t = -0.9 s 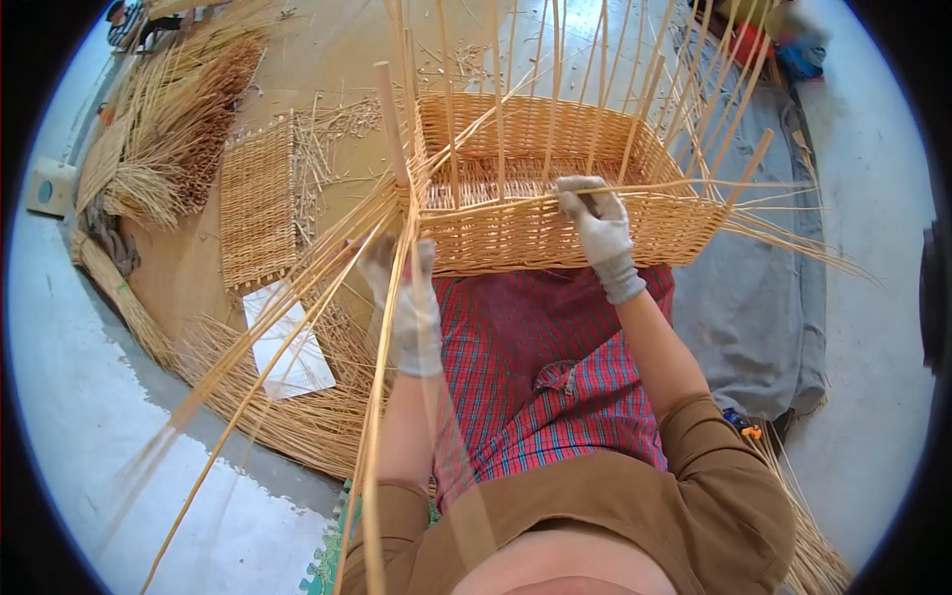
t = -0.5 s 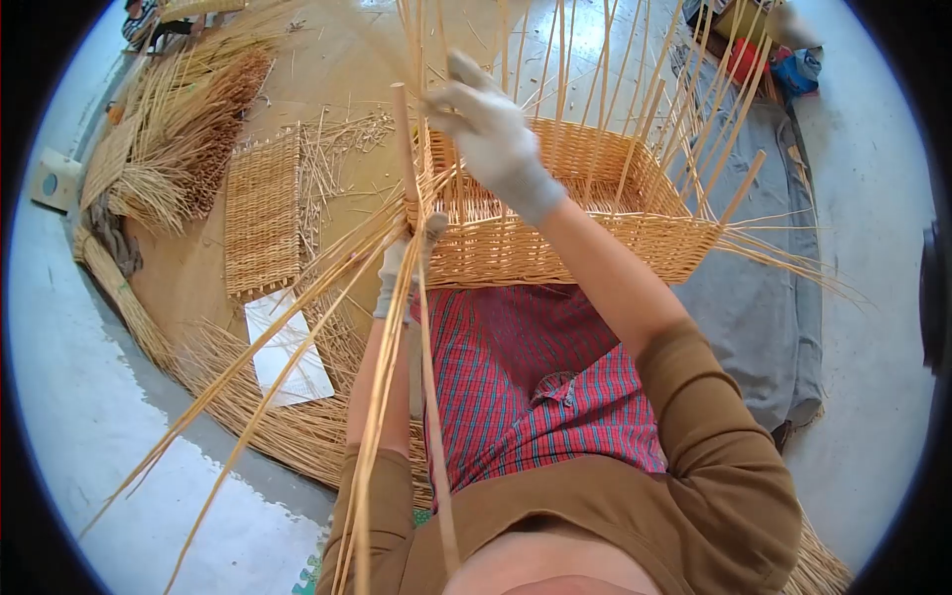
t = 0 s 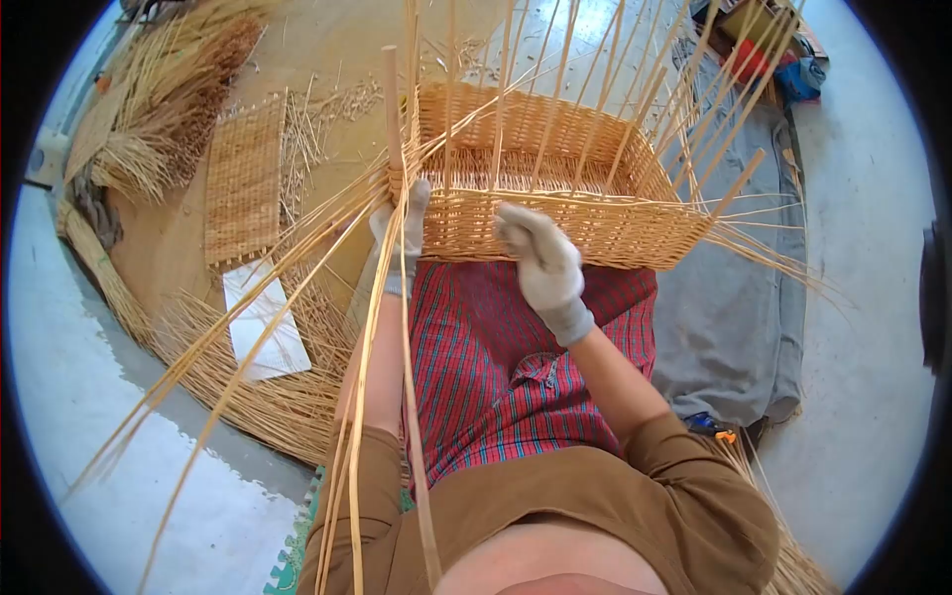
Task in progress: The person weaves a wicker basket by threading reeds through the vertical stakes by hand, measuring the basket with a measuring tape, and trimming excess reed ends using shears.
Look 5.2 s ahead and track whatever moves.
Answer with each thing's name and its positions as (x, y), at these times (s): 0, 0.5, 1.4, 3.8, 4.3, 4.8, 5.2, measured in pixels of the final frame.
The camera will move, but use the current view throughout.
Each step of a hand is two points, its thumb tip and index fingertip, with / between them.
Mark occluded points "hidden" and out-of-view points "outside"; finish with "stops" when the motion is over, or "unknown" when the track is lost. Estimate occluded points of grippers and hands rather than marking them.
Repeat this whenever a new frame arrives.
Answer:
rectangular wicker basket: (538, 181) (555, 184) (567, 186) (603, 203) (603, 203) (603, 203) (578, 187)
long thin weaving reed: (498, 205) (554, 217) (571, 187) hidden hidden hidden hidden
long thin weaving reed: hidden hidden hidden (349, 380) (366, 327) (554, 109) (510, 105)
left hand: (421, 194)/(413, 185) (458, 206)/(435, 162) (499, 179)/(492, 186) (377, 214)/(376, 217) (360, 265)/(363, 238) (369, 251)/(364, 229) (461, 228)/(465, 166)
right hand: (525, 222)/(516, 203) (568, 224)/(566, 206) (617, 165)/(624, 139) (468, 307)/(448, 301) (392, 360)/(349, 352) (538, 145)/(537, 132) (501, 88)/(498, 49)

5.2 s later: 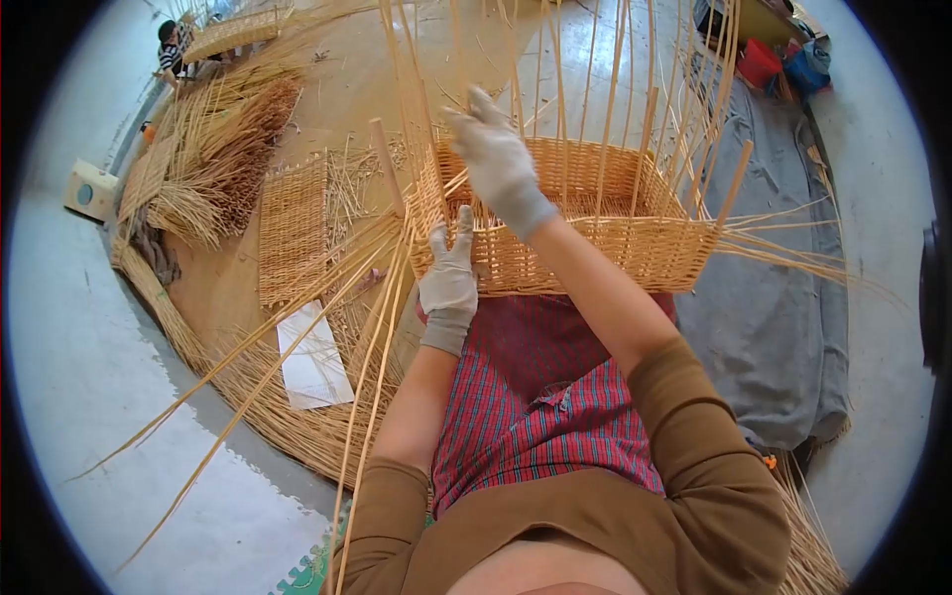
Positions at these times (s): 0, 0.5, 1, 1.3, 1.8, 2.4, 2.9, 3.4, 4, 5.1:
rectangular wicker basket: (562, 220) (546, 217) (568, 218) (570, 219) (573, 220) (580, 228) (584, 231) (584, 232) (575, 238) (610, 231)
long thin weaving reed: (483, 156) (557, 186) (653, 210) (651, 218) (657, 215) (633, 197) (702, 217) (708, 223) (677, 223) hidden
left hand: (471, 268)/(466, 213) (526, 257)/(534, 204) (553, 202)/(553, 187) (555, 197)/(551, 189) (596, 207)/(592, 217) (593, 191)/(588, 212) (638, 230)/(653, 188) (636, 242)/(656, 212) (612, 240)/(611, 214) (346, 103)/(344, 104)
right hand: (478, 142)/(466, 109) (562, 179)/(555, 160) (635, 221)/(623, 216) (655, 212)/(648, 209) (673, 206)/(678, 169) (622, 209)/(640, 169) (707, 196)/(707, 191) (716, 231)/(717, 214) (637, 228)/(652, 223) (737, 126)/(740, 133)

